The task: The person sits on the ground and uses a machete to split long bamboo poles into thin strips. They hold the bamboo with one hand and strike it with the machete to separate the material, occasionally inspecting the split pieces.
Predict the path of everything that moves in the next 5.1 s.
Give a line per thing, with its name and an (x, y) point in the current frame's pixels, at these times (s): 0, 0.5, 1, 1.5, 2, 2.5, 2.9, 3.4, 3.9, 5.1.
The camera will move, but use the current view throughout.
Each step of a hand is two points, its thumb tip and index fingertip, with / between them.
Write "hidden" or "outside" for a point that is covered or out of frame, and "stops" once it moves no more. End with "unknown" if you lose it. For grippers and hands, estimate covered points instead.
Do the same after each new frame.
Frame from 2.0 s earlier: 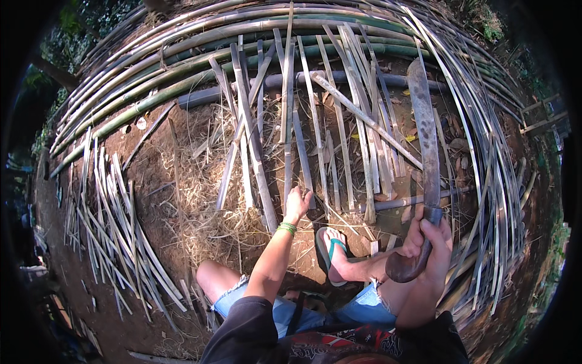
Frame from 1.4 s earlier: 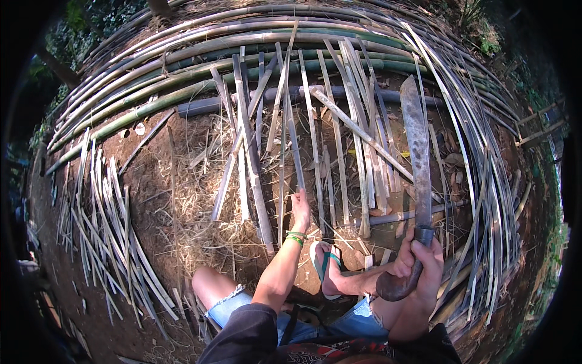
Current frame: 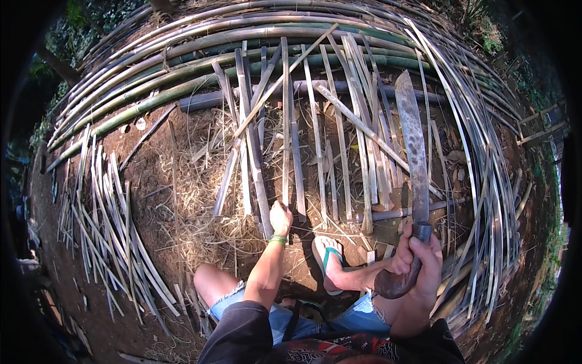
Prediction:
machete: (419, 178) (413, 176) (410, 175) (334, 129) (152, 160) (191, 240) (183, 238) (158, 256) (145, 363) (160, 321)
wide bamboo strip with green back and pale inside: (286, 136) (289, 152) (300, 156) (164, 150) (141, 276) (133, 339) hidden hidden outside outside
left hand: (285, 205)/(281, 204) (290, 200)/(299, 198) (315, 207)/(318, 209) (242, 214)/(243, 204) (218, 279)/(224, 276) (237, 335)/(225, 322) outside unknown
right hand: (415, 237)/(409, 229) (412, 233)/(404, 227) (408, 232)/(400, 227) (330, 186)/(333, 184) (191, 211)/(199, 202) (223, 259)/(237, 252) (217, 260)/(229, 255) (197, 274)/(212, 278) outside/(210, 353) (203, 315)/(217, 305)

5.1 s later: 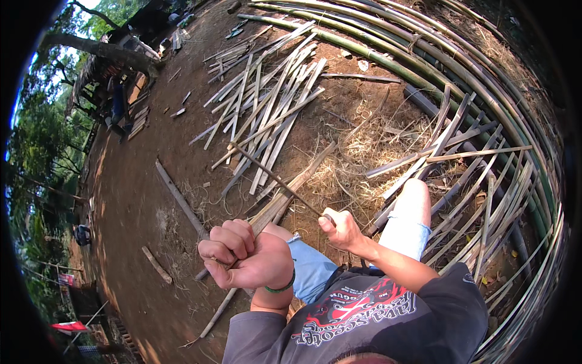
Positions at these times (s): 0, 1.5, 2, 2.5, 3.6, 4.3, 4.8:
machete: (283, 185) (310, 174) (294, 181) (339, 168) (313, 181) (308, 184) (340, 186)
wide bamboo strip with green back and pale inside: (280, 200) (273, 183) (266, 180) (264, 181) (270, 206) (276, 201) (293, 202)
left hand: (200, 258)/(229, 257) (157, 258)/(188, 259) (150, 257)/(180, 254) (142, 231)/(170, 239) (157, 302)/(170, 292) (163, 312)/(177, 300) (168, 333)/(190, 317)
right hand: (322, 215)/(331, 220) (326, 194)/(334, 203) (325, 194)/(333, 202) (344, 179)/(354, 190) (330, 211)/(337, 223) (334, 207)/(342, 218) (345, 202)/(353, 211)

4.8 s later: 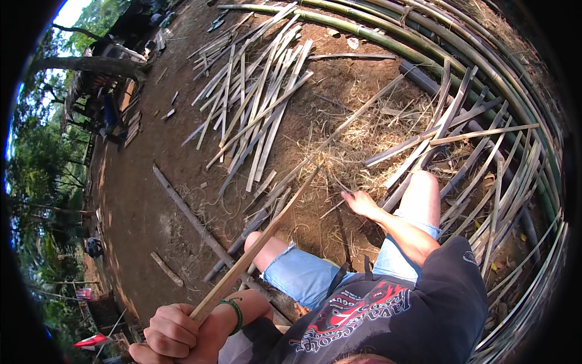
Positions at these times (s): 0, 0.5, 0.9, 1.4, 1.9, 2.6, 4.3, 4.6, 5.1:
machete: (335, 179) (276, 203) (294, 192) (299, 181) (303, 169) (277, 160) (312, 172) (320, 175) (320, 177)
wide bamboo strip with green back and pale inside: (264, 237) (261, 218) (257, 215) (219, 213) (201, 169) (196, 179) (236, 189) (235, 188) (233, 172)
left hand: outside/(173, 363) (101, 326)/(135, 330) (97, 314)/(129, 322) (68, 266)/(92, 254) (53, 148)/(74, 147) (57, 128)/(73, 138) (51, 208)/(82, 226) (55, 216)/(78, 231) (52, 178)/(74, 198)
right hand: (341, 197)/(351, 205) (319, 226)/(322, 227) (327, 211)/(333, 216) (324, 200)/(331, 206) (320, 194)/(329, 208) (297, 197)/(306, 216) (318, 194)/(322, 206) (330, 191)/(335, 201) (335, 197)/(339, 205)

